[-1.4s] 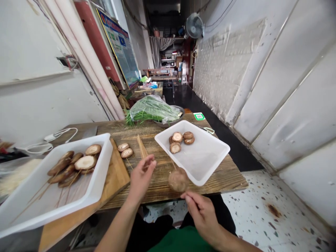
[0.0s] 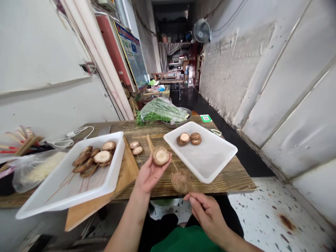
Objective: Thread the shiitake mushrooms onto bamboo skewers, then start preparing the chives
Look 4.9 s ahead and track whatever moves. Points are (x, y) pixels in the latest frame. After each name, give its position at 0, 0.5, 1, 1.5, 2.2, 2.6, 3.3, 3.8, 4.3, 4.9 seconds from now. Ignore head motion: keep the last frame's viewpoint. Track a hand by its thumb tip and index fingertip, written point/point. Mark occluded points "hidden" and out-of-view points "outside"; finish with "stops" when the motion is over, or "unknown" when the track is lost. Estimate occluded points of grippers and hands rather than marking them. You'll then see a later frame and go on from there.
large brown shiitake mushroom: (181, 182) (180, 186) (182, 194) (185, 194) (185, 194) (187, 194) (187, 191) (181, 187) (181, 191) (183, 186)
smaller brown shiitake mushroom: (161, 156) (158, 158) (156, 158) (162, 160) (162, 160) (166, 161) (170, 164) (167, 161) (172, 167) (173, 164)
bamboo skewer: (183, 183) (181, 185) (183, 191) (186, 191) (186, 191) (188, 191) (188, 189) (182, 186) (182, 191) (185, 188)
left hand: (152, 154)/(160, 148) (159, 155)/(158, 152) (153, 156)/(155, 153) (159, 156)/(162, 153) (160, 157)/(162, 153) (164, 159)/(166, 155) (170, 161)/(171, 158) (161, 154)/(168, 153) (171, 161)/(173, 158) (166, 157)/(174, 155)
right hand: (191, 199)/(185, 203) (191, 202)/(185, 207) (195, 205)/(191, 215) (198, 204)/(194, 215) (197, 204)/(194, 215) (198, 205)/(196, 216) (197, 201)/(193, 212) (190, 200)/(188, 210) (189, 204)/(185, 215) (193, 200)/(188, 207)

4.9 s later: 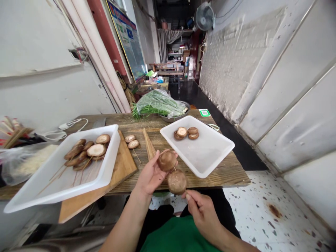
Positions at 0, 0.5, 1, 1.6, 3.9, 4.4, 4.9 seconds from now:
large brown shiitake mushroom: (177, 182) (177, 178) (167, 173) (126, 174) (141, 168) (155, 172) (151, 165)
smaller brown shiitake mushroom: (167, 160) (169, 158) (159, 154) (116, 157) (134, 149) (150, 149) (143, 144)
bamboo skewer: (179, 183) (179, 180) (169, 175) (129, 180) (145, 172) (159, 179) (157, 174)
bamboo skewer: hidden hidden hidden hidden (165, 157) (169, 166) (160, 156)
left hand: (161, 152)/(169, 150) (158, 153)/(169, 153) (162, 172)/(174, 167) (131, 177)/(130, 164) (142, 167)/(144, 161) (153, 171)/(158, 162) (148, 164)/(151, 155)
right hand: (187, 195)/(182, 202) (186, 190)/(181, 197) (175, 186)/(171, 195) (160, 175)/(158, 173) (163, 169)/(165, 170) (173, 168)/(172, 174) (163, 160)/(158, 159)

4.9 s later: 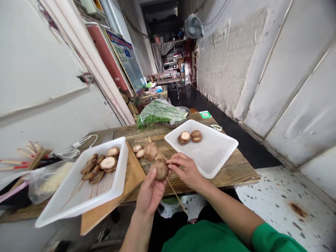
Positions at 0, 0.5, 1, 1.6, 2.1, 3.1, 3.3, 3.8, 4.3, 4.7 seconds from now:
large brown shiitake mushroom: (160, 170) (154, 166) (160, 163) (160, 163) (161, 162) (163, 161) (165, 162) (168, 162) (162, 168) (163, 178)
smaller brown shiitake mushroom: (151, 151) (143, 153) (149, 153) (149, 152) (149, 152) (151, 151) (152, 151) (156, 149) (144, 152) (146, 158)
bamboo skewer: (166, 178) (160, 177) (166, 174) (163, 172) (165, 172) (166, 171) (168, 173) (170, 172) (165, 178) (168, 190)
bamboo skewer: (167, 161) (168, 182) (180, 181) (179, 178) (181, 177) (183, 177) (184, 177) (185, 177) (183, 183) (186, 192)
left hand: (157, 169)/(159, 161) (153, 164)/(155, 159) (157, 161)/(159, 157) (157, 160)/(157, 157) (159, 160)/(158, 157) (161, 159)/(161, 155) (162, 160)/(162, 155) (166, 160)/(167, 156) (160, 160)/(160, 153) (164, 170)/(166, 163)
right hand: (170, 164)/(166, 163) (179, 196)/(168, 191) (185, 197)/(176, 183) (184, 194)/(177, 186) (185, 195)/(177, 184) (185, 194)/(177, 184) (186, 193)/(177, 183) (186, 192)/(177, 181) (181, 198)/(175, 189) (182, 208)/(175, 197)

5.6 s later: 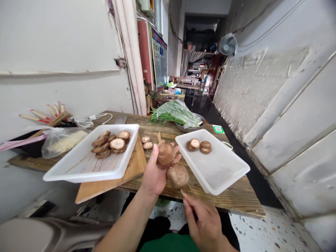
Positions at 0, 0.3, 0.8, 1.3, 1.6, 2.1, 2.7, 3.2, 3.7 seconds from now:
large brown shiitake mushroom: (178, 175) (176, 176) (178, 181) (178, 183) (178, 185) (177, 175) (177, 184) (175, 187) (173, 189)
smaller brown shiitake mushroom: (165, 154) (164, 157) (166, 160) (166, 161) (167, 162) (164, 156) (162, 161) (162, 166) (161, 166)
bamboo skewer: (178, 183) (177, 183) (178, 187) (178, 189) (177, 190) (177, 182) (175, 192) (176, 191) (173, 194)
bamboo skewer: (191, 190) (190, 192) (191, 195) (190, 197) (189, 200) (189, 190) (188, 198) (185, 196) (184, 197)
left hand: (156, 146)/(167, 143) (155, 149)/(166, 147) (159, 152)/(167, 151) (161, 154)/(168, 153) (163, 154)/(169, 153) (165, 154)/(173, 149) (184, 174)/(180, 164) (152, 158)/(165, 152) (158, 156)/(167, 156)
right hand: (190, 203)/(184, 196) (189, 208)/(183, 194) (198, 220)/(189, 205) (196, 225)/(188, 209) (194, 226)/(185, 210) (193, 214)/(185, 199) (191, 225)/(184, 209) (193, 217)/(184, 200) (192, 222)/(181, 205)

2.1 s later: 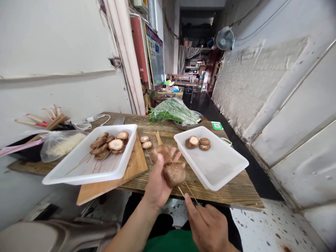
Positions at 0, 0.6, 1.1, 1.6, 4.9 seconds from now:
large brown shiitake mushroom: (174, 173) (175, 181) (173, 185) (171, 187) (167, 206)
smaller brown shiitake mushroom: (161, 155) (159, 160) (159, 165) (159, 165) (150, 182)
bamboo skewer: (175, 180) (173, 189) (174, 188) (171, 192) (165, 207)
bamboo skewer: (187, 187) (187, 194) (183, 193) (182, 194) (177, 204)
left hand: (162, 152)/(170, 147) (181, 172)/(178, 162) (149, 157)/(163, 151) (155, 154)/(164, 154) (153, 175)/(160, 168)
right hand: (191, 210)/(184, 196) (190, 221)/(183, 205) (191, 213)/(182, 197) (190, 218)/(179, 202) (155, 174)/(150, 174)

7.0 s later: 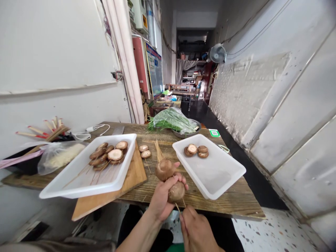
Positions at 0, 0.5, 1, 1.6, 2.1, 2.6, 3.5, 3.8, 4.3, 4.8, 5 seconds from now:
large brown shiitake mushroom: (176, 191) (178, 179) (172, 177) (165, 183) (165, 162) (148, 158) (116, 154) stops
smaller brown shiitake mushroom: (165, 169) (171, 162) (165, 158) (159, 163) (164, 147) (149, 144) (120, 145) stops
bamboo skewer: (174, 198) (181, 186) (174, 185) (171, 185) (168, 168) (154, 174) (116, 165) stops
bamboo skewer: (181, 196) (182, 190) (171, 188) (165, 190) (163, 170) (145, 175) (109, 165) stops
left hand: (179, 177)/(179, 162) (161, 166)/(174, 162) (173, 172)/(172, 161) (161, 159)/(161, 157) (170, 180)/(173, 176) (154, 174)/(155, 176) (116, 164)/(114, 167) (153, 197)/(158, 190) (166, 197)/(170, 190) (164, 174)/(164, 168) (165, 177)/(166, 169)
right hand: (183, 218)/(179, 225) (187, 200)/(189, 218) (182, 194)/(182, 207) (173, 203)/(170, 209) (168, 180)/(164, 186) (157, 203)/(155, 197) (168, 217)/(167, 228) (178, 216)/(175, 227) (205, 152)/(204, 150) (163, 166)/(164, 163) (163, 166)/(165, 163)

